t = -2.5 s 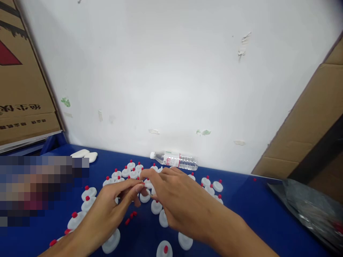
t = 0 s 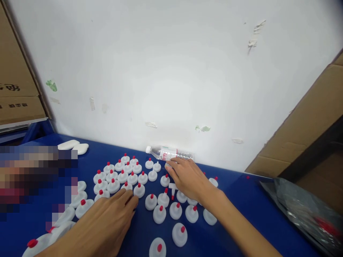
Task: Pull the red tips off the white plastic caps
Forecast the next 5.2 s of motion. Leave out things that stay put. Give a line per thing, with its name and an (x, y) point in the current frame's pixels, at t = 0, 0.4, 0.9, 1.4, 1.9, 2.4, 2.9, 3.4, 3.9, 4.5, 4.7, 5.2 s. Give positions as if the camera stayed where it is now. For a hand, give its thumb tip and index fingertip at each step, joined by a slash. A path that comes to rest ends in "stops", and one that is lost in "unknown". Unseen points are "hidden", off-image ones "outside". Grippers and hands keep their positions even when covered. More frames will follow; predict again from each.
white plastic cap: hidden (168, 170) (170, 165) (172, 161) (155, 175) (147, 185) (145, 182) (142, 183) (136, 189) (155, 177) (159, 174) (167, 169)
left hand: (122, 213)/(133, 216) (123, 206)/(132, 210) (123, 205)/(134, 205) (114, 206)/(133, 205) (130, 190)/(139, 182) (123, 186)/(136, 178) (121, 187)/(137, 181) (125, 190)/(136, 179) (120, 187)/(131, 194) (122, 184)/(124, 201) (131, 181)/(138, 184) (119, 211)/(119, 217)
right hand: (165, 173)/(166, 166) (165, 179)/(168, 168) (165, 178)/(169, 170) (170, 163)/(166, 156) (152, 180)/(146, 180) (149, 193)/(139, 183) (146, 191)/(145, 179) (148, 189)/(144, 182) (158, 203)/(138, 197) (159, 201)/(132, 198) (151, 189)/(138, 189) (165, 169)/(161, 168)

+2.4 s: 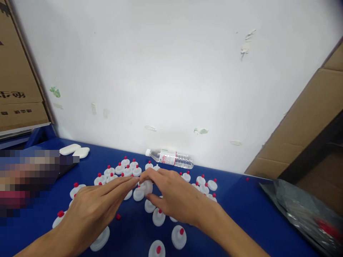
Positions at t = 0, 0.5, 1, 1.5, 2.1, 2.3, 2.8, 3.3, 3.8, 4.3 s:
white plastic cap: (147, 187) (145, 184) (142, 185) (136, 191) (154, 179) (158, 176) (167, 171) (169, 173) hidden hidden
white plastic cap: (152, 178) (152, 178) (152, 178) (152, 178) (152, 178) (152, 178) (152, 178) (152, 178) (152, 179) (145, 181)
left hand: (124, 188)/(136, 181) (121, 190)/(137, 183) (125, 192)/(135, 181) (121, 190)/(131, 196) (122, 186)/(124, 203) (131, 184)/(138, 186) (119, 214)/(119, 220) (127, 196)/(128, 204) (129, 178)/(133, 176) (130, 173)/(131, 173)
right hand: (149, 196)/(139, 185) (145, 193)/(145, 181) (147, 191)/(144, 184) (157, 204)/(138, 199) (158, 203)/(132, 200) (150, 191)/(138, 191) (165, 171)/(160, 171) (166, 172)/(171, 167) (150, 183)/(146, 184) (142, 187)/(136, 179)

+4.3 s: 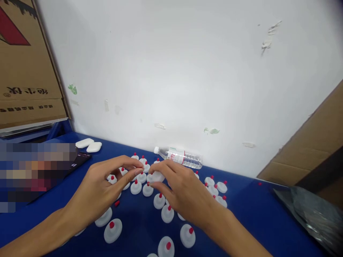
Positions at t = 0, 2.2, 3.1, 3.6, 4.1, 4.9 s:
white plastic cap: (155, 178) (156, 175) hidden hidden hidden (171, 178)
white plastic cap: hidden hidden (81, 226) (96, 225) (81, 236) (83, 232)
left hand: (142, 169)/(143, 168) (118, 161)/(129, 157) (74, 215)/(77, 218) (78, 234)/(90, 231) (82, 222)/(84, 228) (96, 180)/(107, 176)
right hand: (153, 183)/(148, 174) (154, 171)/(153, 171) (165, 176)/(162, 178) (159, 179)/(155, 186) (163, 176)/(158, 182) (183, 157)/(180, 156)

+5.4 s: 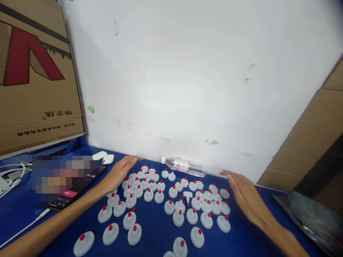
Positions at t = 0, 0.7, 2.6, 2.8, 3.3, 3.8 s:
left hand: (139, 161)/(140, 158) (125, 154)/(135, 159) (129, 159)/(132, 163) (140, 188)/(134, 189) (136, 205)/(136, 211) (134, 210)/(138, 213)
right hand: (227, 178)/(219, 176) (219, 192)/(210, 183) (218, 203)/(205, 190) (219, 205)/(206, 190) (188, 192)/(179, 185) (170, 176)/(169, 183)

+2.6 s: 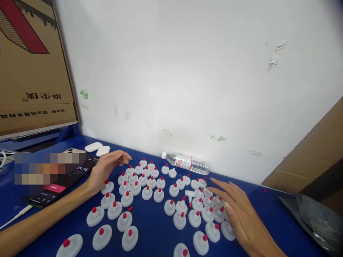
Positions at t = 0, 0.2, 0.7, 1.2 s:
left hand: (125, 153)/(129, 156) (137, 185)/(130, 186) (132, 204)/(131, 210) (129, 208)/(133, 212)
right hand: (223, 205)/(209, 189) (224, 207)/(210, 190) (191, 193)/(181, 183) (171, 173)/(169, 180)

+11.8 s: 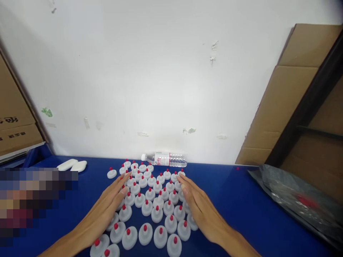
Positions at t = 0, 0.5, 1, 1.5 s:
bunch of white caps with red tips: (150, 206) (152, 204) (154, 207) (157, 207)
right hand: (181, 187)/(176, 176) (201, 170)/(187, 168) (196, 174)/(183, 171) (184, 179)/(174, 175)

